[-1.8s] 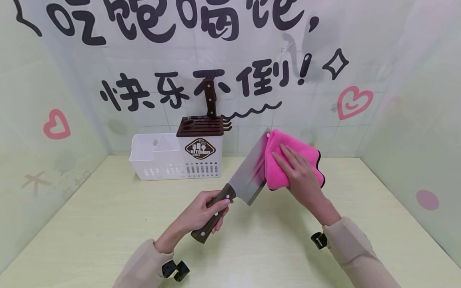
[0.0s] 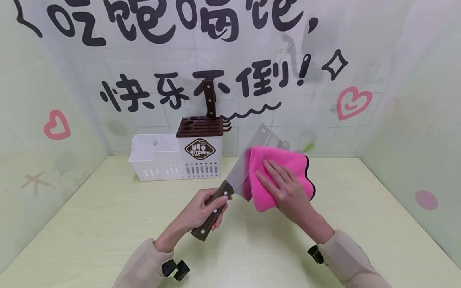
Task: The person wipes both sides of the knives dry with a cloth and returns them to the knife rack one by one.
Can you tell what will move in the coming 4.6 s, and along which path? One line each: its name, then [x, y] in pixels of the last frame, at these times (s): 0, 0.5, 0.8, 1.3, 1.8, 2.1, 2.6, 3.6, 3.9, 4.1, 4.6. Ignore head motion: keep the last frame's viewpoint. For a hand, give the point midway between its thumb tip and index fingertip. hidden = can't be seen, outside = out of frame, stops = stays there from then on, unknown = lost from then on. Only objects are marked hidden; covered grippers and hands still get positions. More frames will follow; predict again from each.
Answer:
pink cloth: [280, 176] [273, 182] [270, 186] [266, 190] [268, 191] [271, 189] [280, 182] [292, 170] [293, 169] [293, 168] [291, 164]
right hand: [255, 182] [247, 186] [245, 192] [243, 199] [247, 200] [250, 198] [257, 186] [270, 175] [271, 173] [270, 172] [268, 167]

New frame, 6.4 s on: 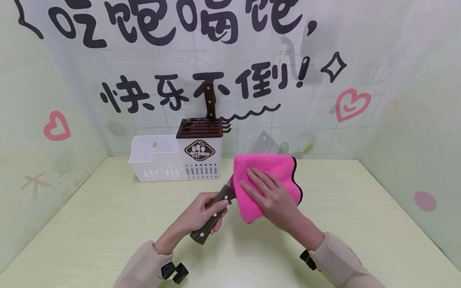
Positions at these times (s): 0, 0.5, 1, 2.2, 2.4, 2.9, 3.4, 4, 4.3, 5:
pink cloth: [266, 184] [264, 188] [264, 191] [267, 187] [270, 183] [277, 173] [283, 166] [286, 164] [286, 164] [278, 171]
right hand: [240, 189] [236, 193] [239, 199] [244, 194] [246, 189] [252, 178] [259, 171] [265, 167] [264, 168] [253, 177]

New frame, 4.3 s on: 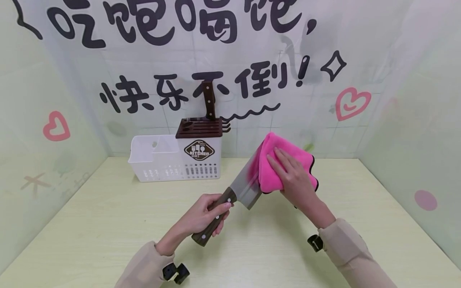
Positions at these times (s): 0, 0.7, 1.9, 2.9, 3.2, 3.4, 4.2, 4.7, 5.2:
pink cloth: [286, 164] [278, 171] [263, 187] [268, 185] [274, 177] [278, 174] [290, 165] [290, 167] [282, 176]
right hand: [264, 168] [252, 177] [239, 195] [245, 192] [250, 184] [254, 179] [269, 169] [267, 172] [257, 182]

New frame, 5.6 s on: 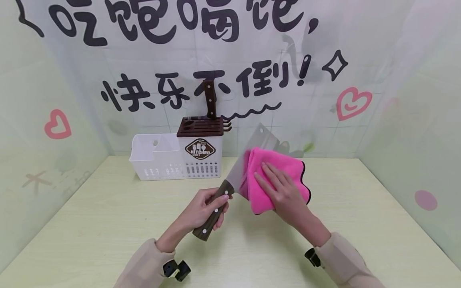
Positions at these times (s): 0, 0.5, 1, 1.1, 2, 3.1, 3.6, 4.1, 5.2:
steel cleaver with brown handle: [237, 178] [236, 176] [235, 176] [235, 176] [235, 175] [238, 183] [240, 187] [240, 186] [238, 180]
pink cloth: [277, 179] [273, 184] [269, 191] [268, 192] [267, 192] [281, 172] [286, 167] [286, 163] [267, 180]
left hand: [223, 201] [223, 199] [222, 198] [222, 198] [221, 198] [224, 205] [224, 212] [224, 210] [223, 204]
right hand: [252, 185] [247, 190] [243, 196] [243, 197] [242, 197] [257, 178] [265, 171] [265, 166] [241, 185]

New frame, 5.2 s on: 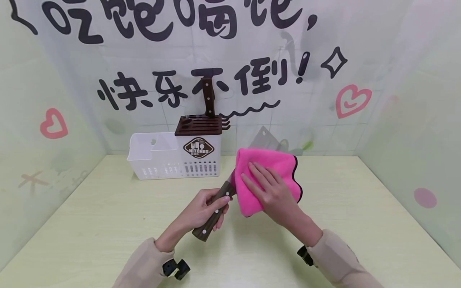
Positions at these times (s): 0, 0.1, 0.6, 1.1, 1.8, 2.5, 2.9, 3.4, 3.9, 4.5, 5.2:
steel cleaver with brown handle: [238, 179] [238, 179] [237, 178] [236, 174] [236, 173] [237, 171] [235, 168] [234, 166] stops
pink cloth: [267, 178] [266, 180] [265, 187] [265, 194] [259, 193] [255, 191] [252, 195] [249, 203] [252, 195] [254, 192] [249, 206]
left hand: [223, 203] [223, 203] [223, 200] [223, 198] [223, 196] [224, 191] [222, 184] [219, 181] stops
right hand: [241, 184] [240, 185] [239, 191] [239, 201] [233, 199] [226, 195] [223, 198] [221, 207] [226, 196] [227, 195] [221, 214]

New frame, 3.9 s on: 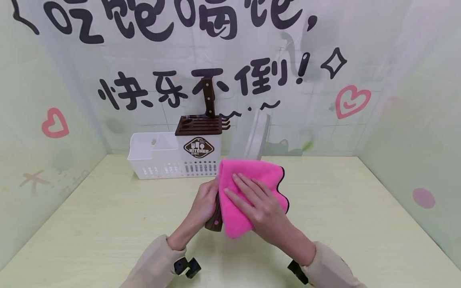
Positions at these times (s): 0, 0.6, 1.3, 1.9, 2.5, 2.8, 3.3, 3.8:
pink cloth: [251, 194] [254, 191] [249, 206] [246, 216] [243, 223] [244, 223] [250, 212] [253, 203]
right hand: [226, 195] [226, 195] [221, 213] [219, 230] [216, 238] [217, 238] [222, 220] [227, 202]

